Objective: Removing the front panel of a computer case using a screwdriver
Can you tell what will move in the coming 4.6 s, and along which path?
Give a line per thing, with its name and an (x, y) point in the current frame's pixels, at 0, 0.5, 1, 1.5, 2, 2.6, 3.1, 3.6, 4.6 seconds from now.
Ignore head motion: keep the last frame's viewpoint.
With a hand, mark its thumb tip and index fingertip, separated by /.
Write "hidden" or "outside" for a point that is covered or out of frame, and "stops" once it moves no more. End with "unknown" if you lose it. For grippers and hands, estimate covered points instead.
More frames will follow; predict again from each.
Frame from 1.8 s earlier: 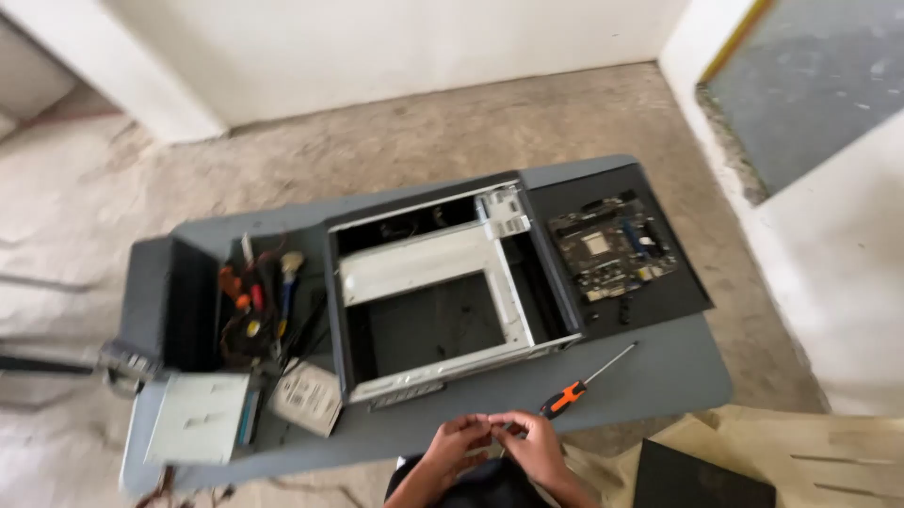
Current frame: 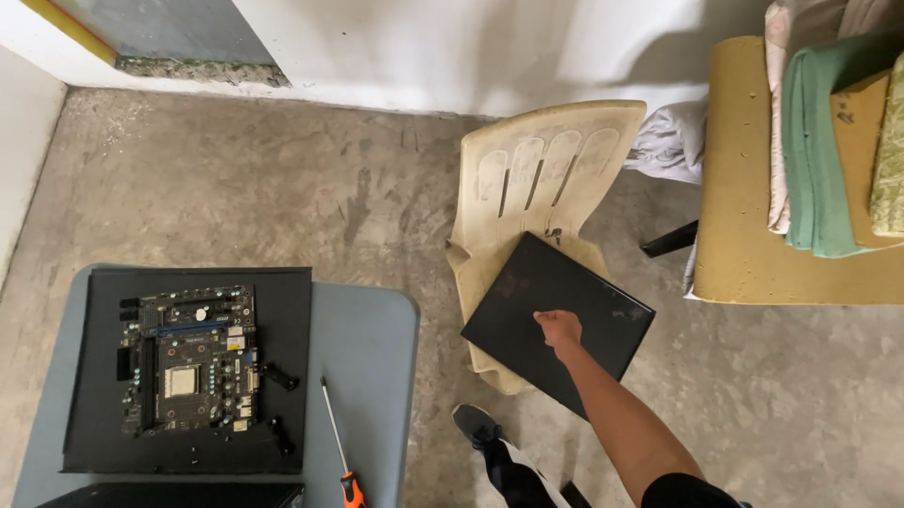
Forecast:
orange and black screwdriver: (347, 474) (347, 474) (347, 474) (347, 474) (359, 457) (393, 404) outside outside outside
right hand: (535, 313)/(541, 317) (570, 313)/(562, 333) (659, 415)/(637, 405) (364, 281)/(358, 303) (350, 447)/(377, 436) (386, 396)/(400, 385) outside outside outside

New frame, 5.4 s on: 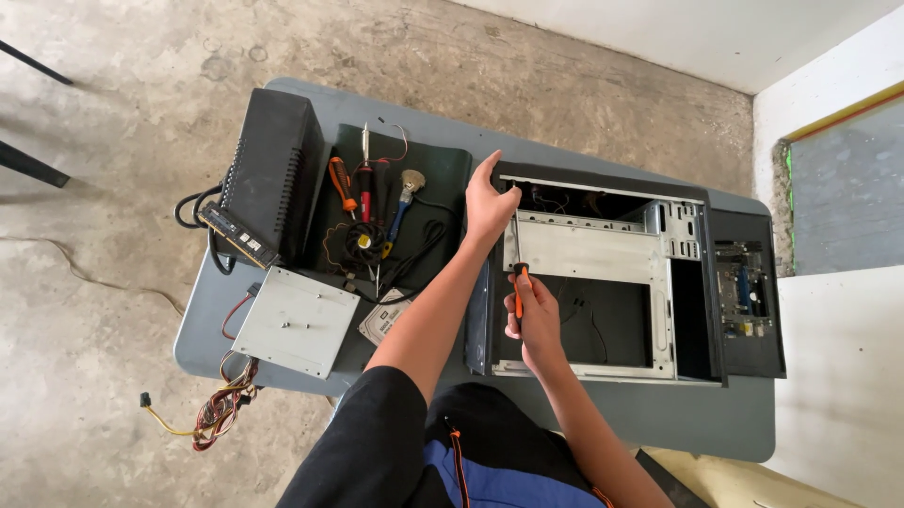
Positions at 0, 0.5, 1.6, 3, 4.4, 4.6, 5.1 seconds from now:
left hand: (516, 191)/(500, 152) (517, 189)/(502, 151) (516, 190)/(501, 151) (520, 195)/(504, 156) (531, 203)/(491, 174) (535, 204)/(493, 173) (535, 214)/(503, 190)

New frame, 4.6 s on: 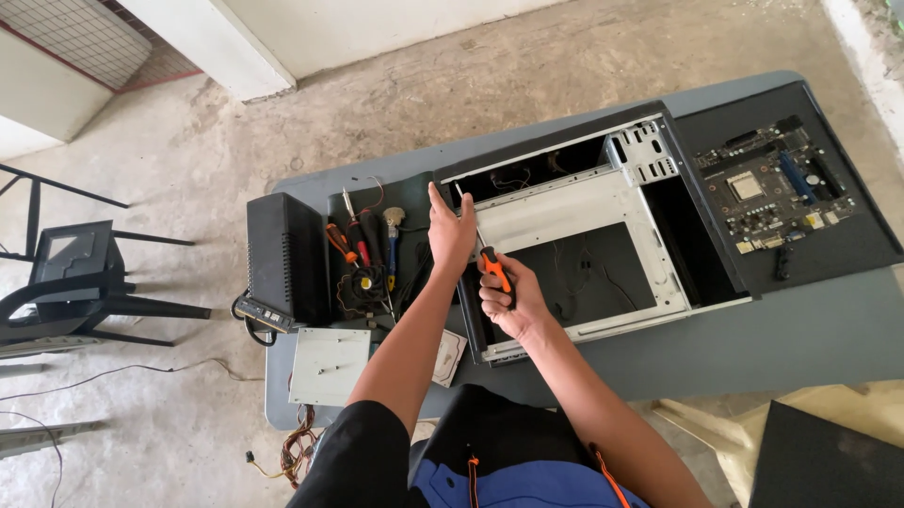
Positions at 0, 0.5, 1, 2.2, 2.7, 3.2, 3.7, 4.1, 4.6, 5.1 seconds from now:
left hand: (470, 196)/(430, 185) (477, 204)/(446, 196) (465, 207)/(455, 208) (471, 200)/(461, 214) (471, 204)/(464, 214) (482, 212)/(479, 223) stops
right hand: (498, 253)/(480, 262) (492, 263)/(484, 274) (472, 274)/(489, 276) (486, 272)/(480, 289) (497, 257)/(477, 282) (476, 256)/(488, 269) (490, 260)/(483, 271) (500, 256)/(480, 278) (491, 250)/(481, 279) (506, 257)/(487, 271)

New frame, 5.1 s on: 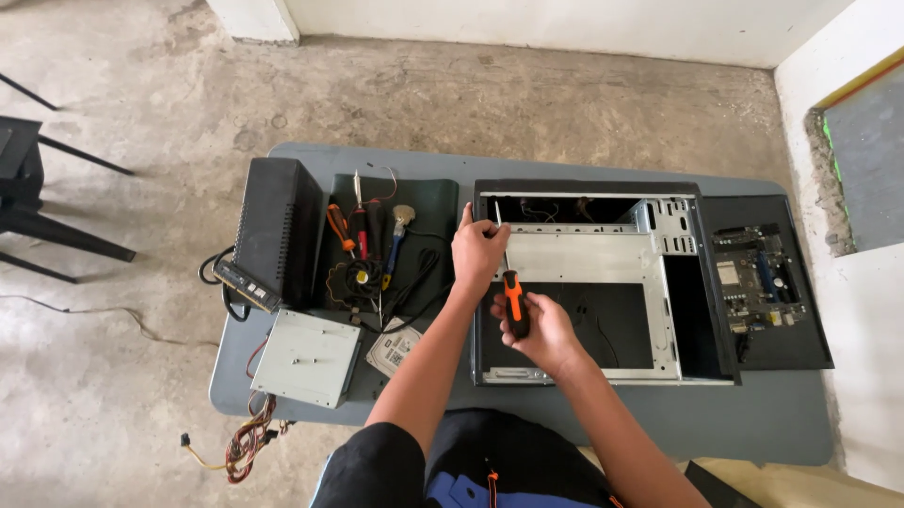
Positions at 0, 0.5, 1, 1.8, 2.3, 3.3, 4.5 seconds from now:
right hand: (526, 288)/(502, 297) (524, 290)/(510, 307) (524, 285)/(511, 303) (529, 280)/(514, 297) (530, 283)/(515, 299) (533, 280)/(518, 296) (533, 281)/(519, 291)

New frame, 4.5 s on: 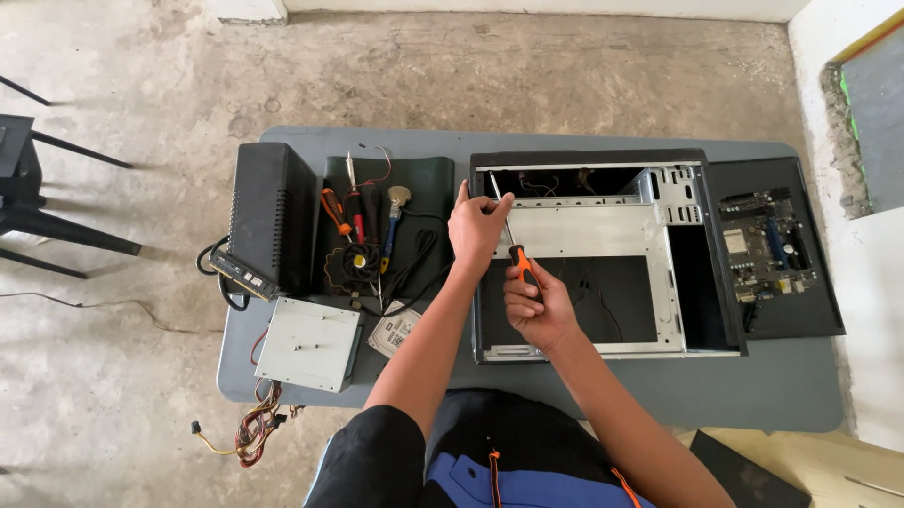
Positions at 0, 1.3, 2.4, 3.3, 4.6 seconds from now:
right hand: (530, 260)/(516, 271) (507, 262)/(516, 272) (503, 286)/(523, 283) (516, 279)/(507, 274) (509, 277)/(508, 277)

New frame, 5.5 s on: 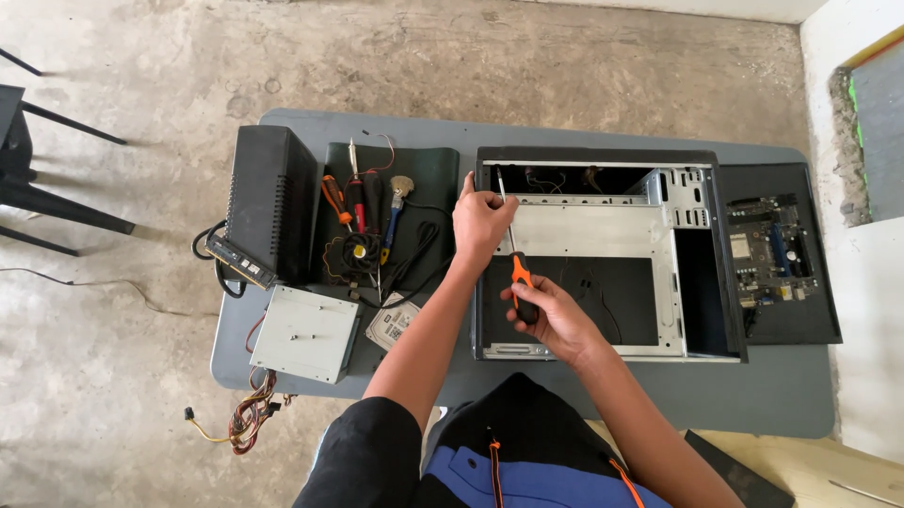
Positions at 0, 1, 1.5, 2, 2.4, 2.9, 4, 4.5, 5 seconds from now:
orange and black screwdriver: (516, 251) (565, 310) (600, 256) stops
left hand: (510, 205)/(509, 218) (450, 166)/(455, 178) (575, 184)/(574, 156) (593, 187)/(572, 151) (595, 188)/(571, 151) (597, 187)/(574, 161) (588, 189)/(581, 211) (590, 189)/(578, 214) (595, 194)/(583, 209)
right hand: (513, 284)/(519, 282) (569, 356)/(569, 327) (600, 272)/(585, 275) (601, 266)/(585, 270) (604, 268)/(587, 271) (600, 267)/(585, 272) (605, 291)/(592, 299) (605, 286)/(596, 292) (611, 283)/(601, 287)

